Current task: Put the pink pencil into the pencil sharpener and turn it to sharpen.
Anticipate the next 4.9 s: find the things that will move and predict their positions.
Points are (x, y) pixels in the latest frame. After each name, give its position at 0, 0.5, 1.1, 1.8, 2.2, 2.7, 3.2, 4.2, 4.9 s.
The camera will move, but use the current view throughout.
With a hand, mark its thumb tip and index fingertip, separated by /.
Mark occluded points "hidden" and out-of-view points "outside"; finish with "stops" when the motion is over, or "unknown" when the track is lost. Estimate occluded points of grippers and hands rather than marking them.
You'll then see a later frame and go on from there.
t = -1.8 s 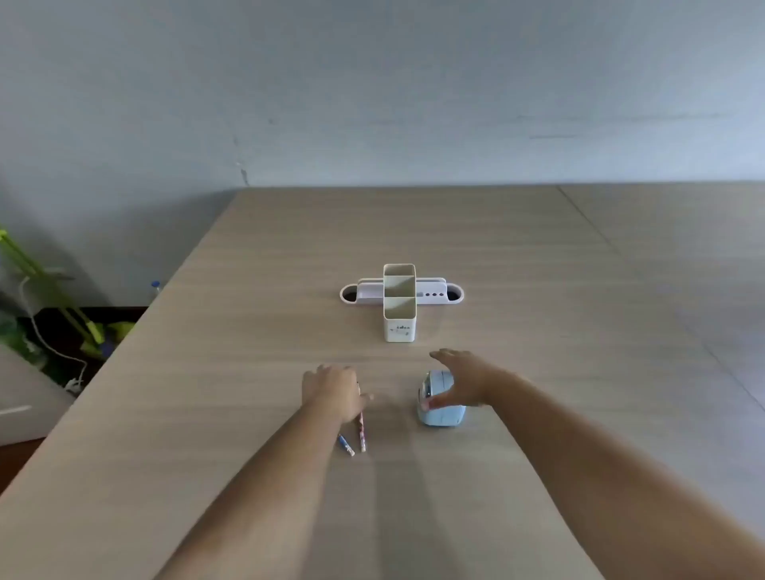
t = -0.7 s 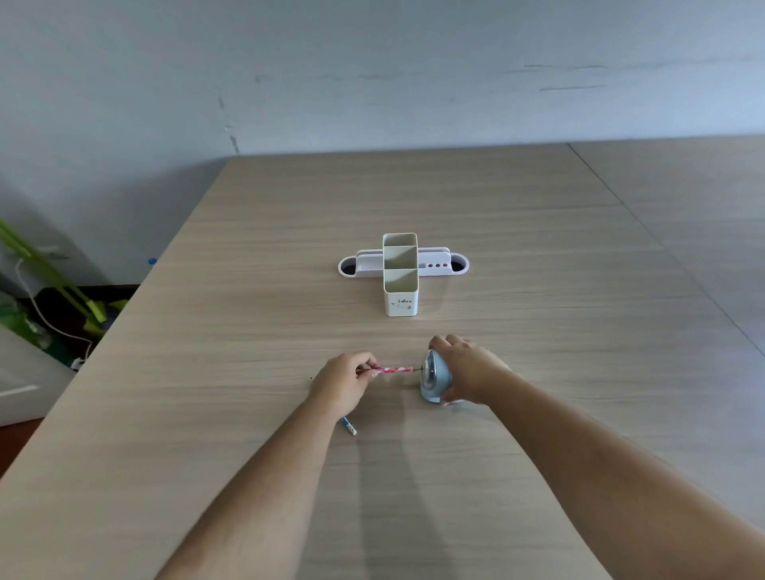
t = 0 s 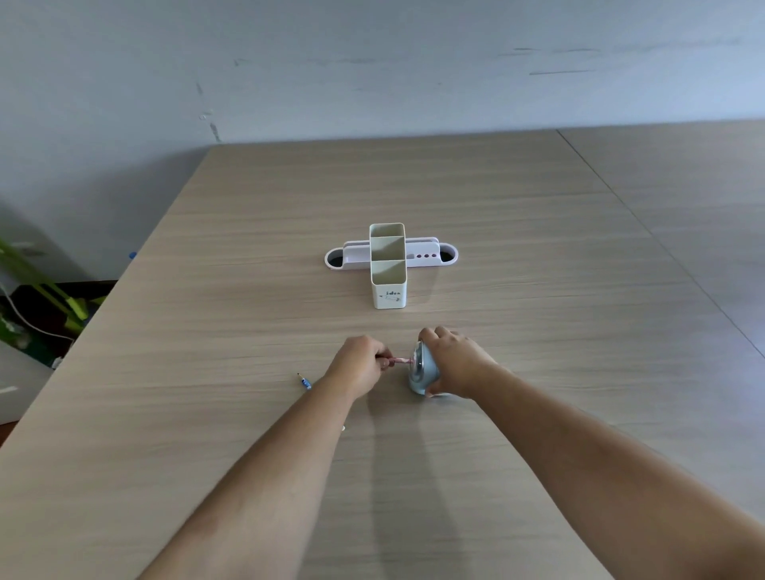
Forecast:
pink pencil: (392, 361) (393, 362) (393, 363) (393, 363) (393, 363) (393, 363) (393, 363) (393, 363) (363, 363)
light blue crank pencil sharpener: (427, 370) (441, 367) (455, 366) (452, 367) (451, 368) (452, 367) (454, 367) (453, 366) (434, 372)
left hand: (384, 361)/(393, 365) (444, 389)/(441, 307) (445, 382)/(445, 344) (447, 379)/(445, 341) (445, 378)/(446, 343) (447, 378)/(447, 342) (444, 378)/(447, 343) (450, 382)/(449, 341) (393, 351)/(397, 353)
right hand: (426, 395)/(424, 340) (492, 331)/(481, 320) (484, 339)/(479, 344) (477, 372)/(474, 380) (473, 354)/(469, 360) (474, 376)/(474, 379) (487, 390)/(486, 404) (482, 388)/(480, 397) (426, 381)/(417, 335)

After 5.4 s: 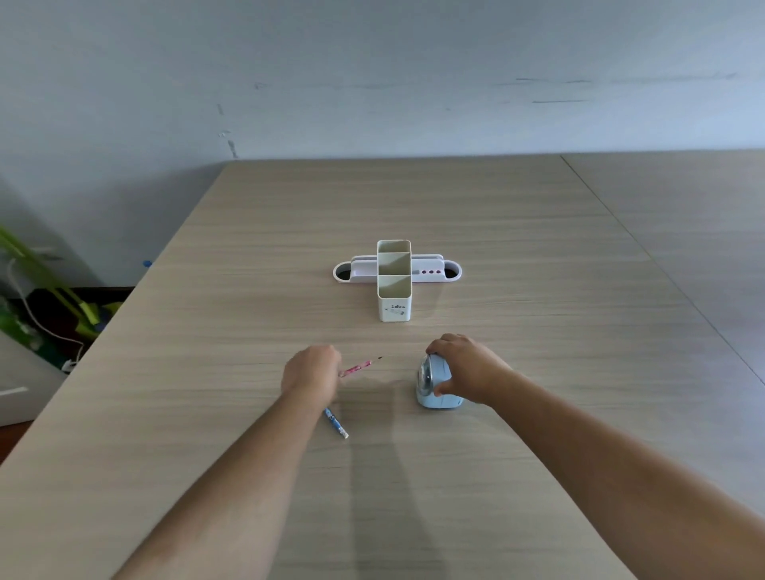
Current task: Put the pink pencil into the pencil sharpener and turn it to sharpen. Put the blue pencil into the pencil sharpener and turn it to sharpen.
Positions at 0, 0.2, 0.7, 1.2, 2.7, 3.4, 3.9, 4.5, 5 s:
pink pencil: (348, 372) (366, 385) (368, 410) (394, 387) stops
blue pencil: (329, 415) (329, 415) (329, 415) (327, 410) (402, 373) (401, 364) stops
left hand: (331, 381)/(332, 376) (369, 403)/(360, 400) (378, 417)/(356, 408) (324, 412)/(322, 416) (395, 373)/(401, 380) (447, 402)/(453, 359) (445, 399)/(447, 359) stops
right hand: (433, 390)/(426, 348) (432, 390)/(426, 348) (431, 388)/(425, 347) (432, 390)/(426, 348) (430, 388)/(426, 346) (481, 420)/(480, 429) (473, 356)/(471, 361) stops

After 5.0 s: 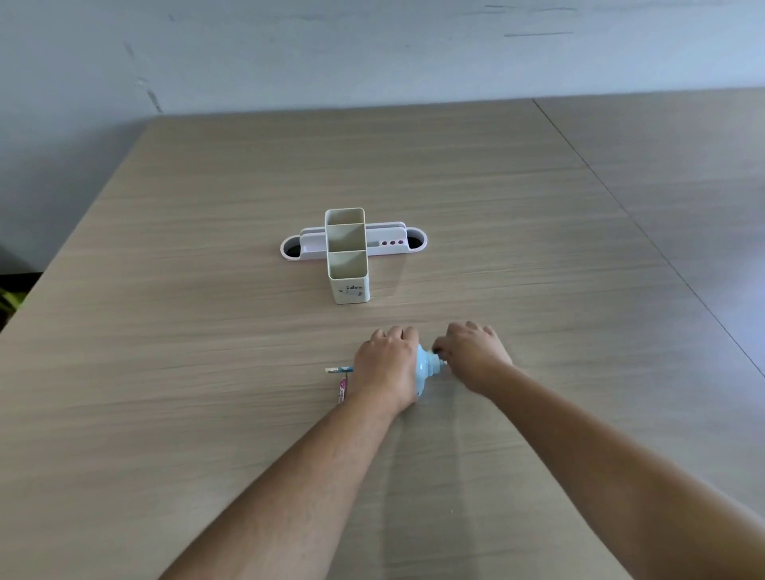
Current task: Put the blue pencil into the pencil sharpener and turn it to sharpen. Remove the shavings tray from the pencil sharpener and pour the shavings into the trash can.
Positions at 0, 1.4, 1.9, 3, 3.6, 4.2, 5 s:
blue pencil: (349, 370) (349, 370) (349, 370) hidden (357, 367) (310, 390) (325, 408)
light blue crank pencil sharpener: (414, 370) (415, 368) (416, 367) (401, 372) (394, 374) (398, 374) (404, 378)
left hand: (409, 388)/(409, 342) (408, 383)/(410, 340) (406, 380)/(409, 339) (369, 383)/(366, 325) (332, 364)/(339, 360) (309, 415)/(298, 407) (311, 352)/(317, 347)
right hand: (439, 347)/(434, 347) (444, 365)/(440, 365) (448, 379)/(446, 386) (415, 339)/(413, 325) (386, 386)/(378, 332) (392, 387)/(384, 333) (390, 350)/(398, 311)

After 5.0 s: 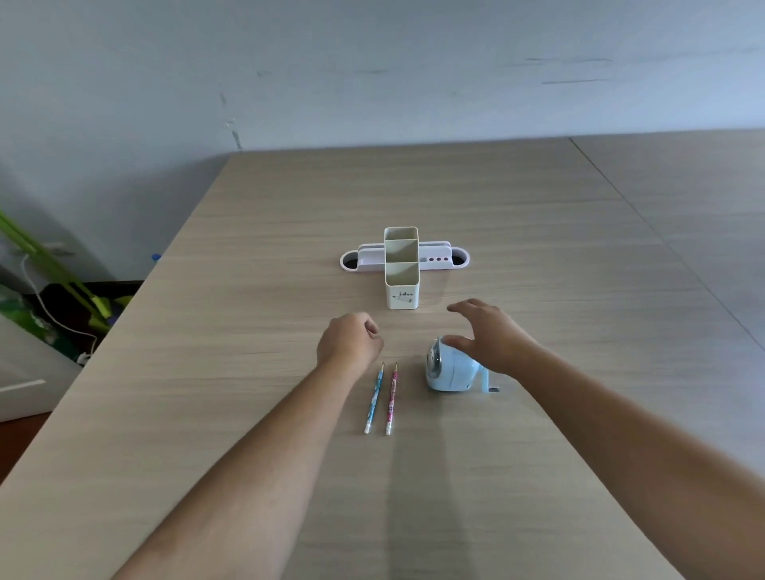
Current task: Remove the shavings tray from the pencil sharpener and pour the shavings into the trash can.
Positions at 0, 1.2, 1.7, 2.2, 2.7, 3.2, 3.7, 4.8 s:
translucent blue shavings tray: hidden (481, 376) (515, 340) (216, 454) outside outside outside outside
left hand: (375, 339)/(380, 336) (460, 377)/(457, 334) (475, 381)/(460, 311) (238, 488)/(198, 445) outside outside outside outside
right hand: (442, 340)/(448, 310) (487, 396)/(475, 361) (539, 365)/(524, 321) (256, 465)/(214, 419) outside outside outside outside

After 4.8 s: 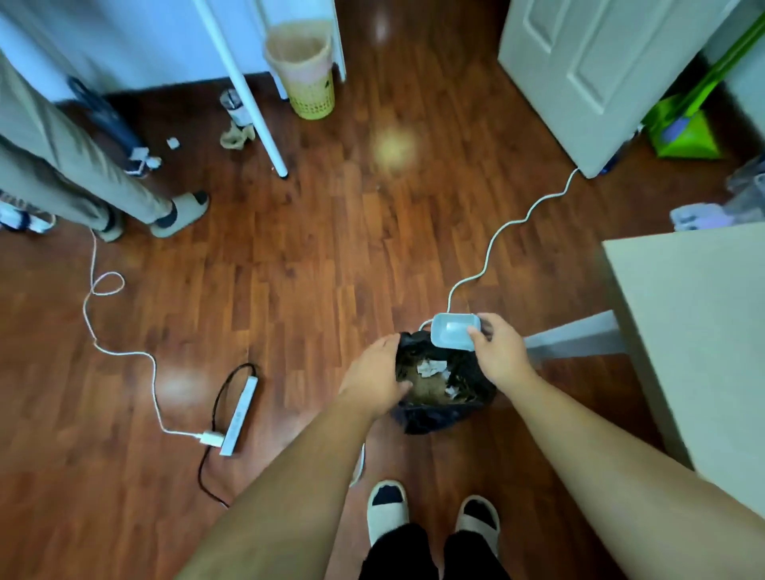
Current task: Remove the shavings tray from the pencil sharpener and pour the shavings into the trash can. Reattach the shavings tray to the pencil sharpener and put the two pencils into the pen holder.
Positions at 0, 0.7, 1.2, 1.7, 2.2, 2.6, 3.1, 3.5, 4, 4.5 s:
translucent blue shavings tray: (455, 331) outside hidden hidden hidden hidden hidden hidden hidden hidden
left hand: (411, 382)/(397, 329) outside unknown

